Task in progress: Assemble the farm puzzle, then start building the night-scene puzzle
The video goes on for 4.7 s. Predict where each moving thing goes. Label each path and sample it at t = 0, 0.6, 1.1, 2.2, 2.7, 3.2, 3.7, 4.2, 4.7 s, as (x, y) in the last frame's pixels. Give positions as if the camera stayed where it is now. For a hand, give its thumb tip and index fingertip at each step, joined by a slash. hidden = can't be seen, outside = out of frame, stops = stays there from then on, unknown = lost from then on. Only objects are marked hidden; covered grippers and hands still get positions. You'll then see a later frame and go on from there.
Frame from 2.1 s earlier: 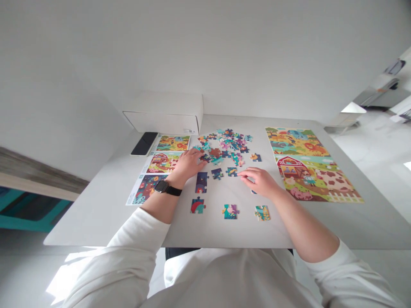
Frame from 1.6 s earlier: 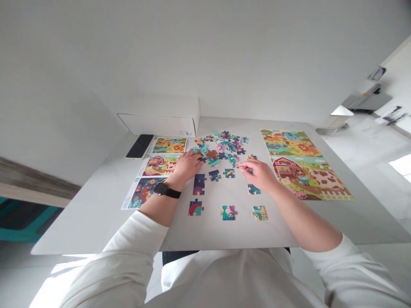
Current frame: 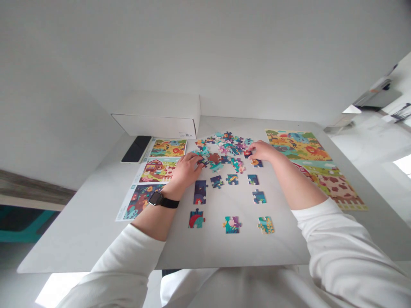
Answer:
navy puzzle piece with red-orange figure: (248, 153) (242, 164) (241, 198) (233, 194) (234, 192) (234, 192) (234, 190) (231, 193) (230, 194)
left hand: (202, 164)/(203, 160) (204, 160)/(206, 156) (209, 200)/(208, 195) (186, 225)/(187, 217) (194, 224)/(196, 217) (207, 214)/(209, 208) (222, 191)/(221, 185) (227, 197)/(224, 193) (226, 196)/(222, 193)
right hand: (250, 158)/(249, 152) (245, 163)/(241, 151) (241, 195)/(236, 184) (237, 206)/(231, 188) (238, 203)/(233, 186) (238, 201)/(232, 183) (237, 198)/(235, 182) (235, 201)/(231, 185) (235, 202)/(231, 186)

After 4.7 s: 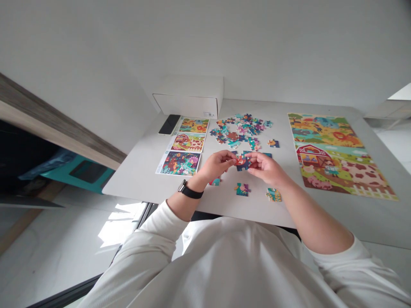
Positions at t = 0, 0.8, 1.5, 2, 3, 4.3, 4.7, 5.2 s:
navy puzzle piece with red-orange figure: (243, 163) (241, 163) (241, 164) (243, 161) (219, 172) (215, 173) (216, 172) (217, 169)
left hand: (239, 161)/(235, 161) (238, 161)/(234, 160) (237, 162)/(234, 161) (208, 152)/(210, 147) (212, 181)/(212, 170) (214, 180)/(219, 173) (215, 178)/(219, 173) (207, 173)/(209, 167)
right hand: (246, 170)/(244, 157) (245, 170)/(243, 158) (246, 171)/(243, 160) (248, 169)/(246, 158) (222, 178)/(219, 168) (222, 181)/(217, 176) (224, 180)/(218, 175) (249, 172)/(243, 166)

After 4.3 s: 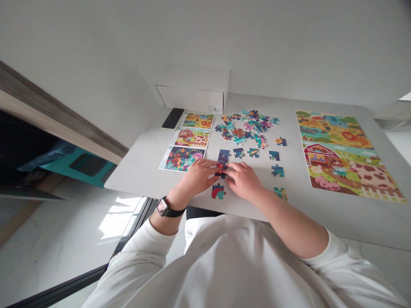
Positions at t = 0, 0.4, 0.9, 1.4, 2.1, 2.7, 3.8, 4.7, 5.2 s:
red and teal corner puzzle piece: (218, 192) (218, 192) (218, 192) (218, 192) (218, 190) (220, 180) stops
left hand: (219, 177)/(224, 171) (221, 176)/(225, 170) (213, 170)/(215, 164) (218, 183)/(223, 164) (213, 193)/(216, 185) (217, 184)/(221, 176) (218, 182)/(224, 172) (218, 169)/(223, 163) (235, 155)/(236, 150)
right hand: (228, 179)/(222, 173) (229, 177)/(224, 172) (257, 170)/(251, 164) (277, 154)/(273, 153) (274, 158)/(270, 157) (272, 159)/(268, 159) stops

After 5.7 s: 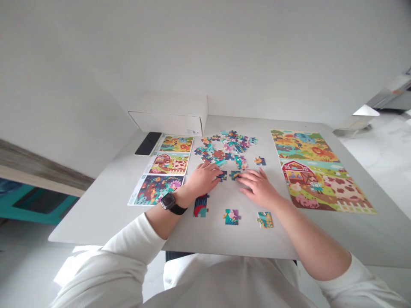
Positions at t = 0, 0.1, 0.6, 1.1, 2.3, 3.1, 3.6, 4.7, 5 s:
blue and teal edge puzzle piece: hidden hidden hidden hidden (244, 175) (239, 182) (239, 182) (264, 169) (248, 169)
left hand: (219, 179)/(224, 175) (219, 177)/(223, 172) (202, 165)/(205, 164) (203, 167)/(206, 167) (227, 181)/(227, 177) (231, 183)/(228, 190) (231, 185)/(227, 191) (227, 186)/(229, 186) (232, 185)/(234, 179)
right hand: (241, 188)/(235, 181) (241, 188)/(235, 181) (248, 178)/(242, 173) (243, 151)/(247, 147) (248, 175)/(246, 168) (245, 182)/(242, 176) (246, 181)/(243, 175) (261, 162)/(260, 157) (245, 166)/(244, 160)

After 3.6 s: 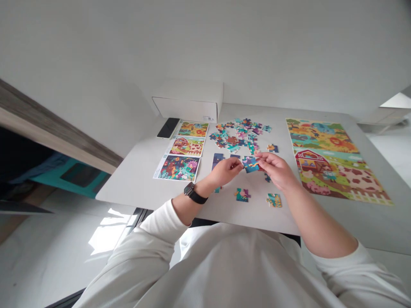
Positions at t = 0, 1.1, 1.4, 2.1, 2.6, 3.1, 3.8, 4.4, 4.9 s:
blue and teal edge puzzle piece: (250, 164) (277, 155) (261, 155) (255, 159) (254, 161) (257, 161) stops
left hand: (243, 165)/(239, 171) (239, 168)/(241, 168) (243, 167)/(246, 163) (243, 170)/(247, 164) (242, 171)/(247, 164) (243, 172)/(248, 164) (242, 172)/(247, 163) (244, 173)/(249, 164) (245, 173)/(250, 163)
right hand: (258, 161)/(255, 157) (274, 147)/(273, 143) (257, 151)/(256, 146) (255, 155)/(251, 152) (255, 154)/(251, 152) (266, 158)/(261, 154) (254, 165)/(251, 162) (268, 166)/(263, 159) (269, 165)/(264, 156)

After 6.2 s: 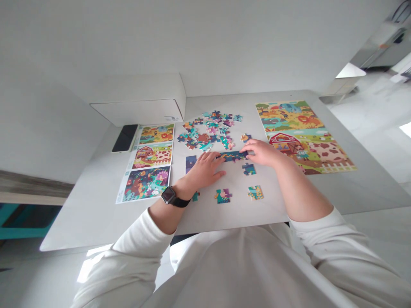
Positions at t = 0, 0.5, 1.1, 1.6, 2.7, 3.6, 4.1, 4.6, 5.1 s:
navy puzzle piece with yellow-orange patch: (246, 138) (246, 138) (246, 138) (246, 137) (245, 138) (217, 156) (222, 155) (220, 168) (204, 157)
left hand: (224, 172)/(226, 160) (223, 172)/(226, 162) (209, 164)/(211, 158) (208, 163)/(210, 156) (232, 177)/(235, 170) (220, 154)/(219, 160) (223, 157)/(220, 162) (220, 166)/(218, 165) (207, 157)/(202, 156)
right hand: (247, 156)/(239, 153) (248, 155)/(240, 153) (257, 143)/(253, 137) (248, 142)/(247, 137) (247, 139)/(252, 136) (228, 153)/(230, 152) (231, 149)/(231, 150) (225, 157)/(223, 156) (236, 154)/(230, 150)

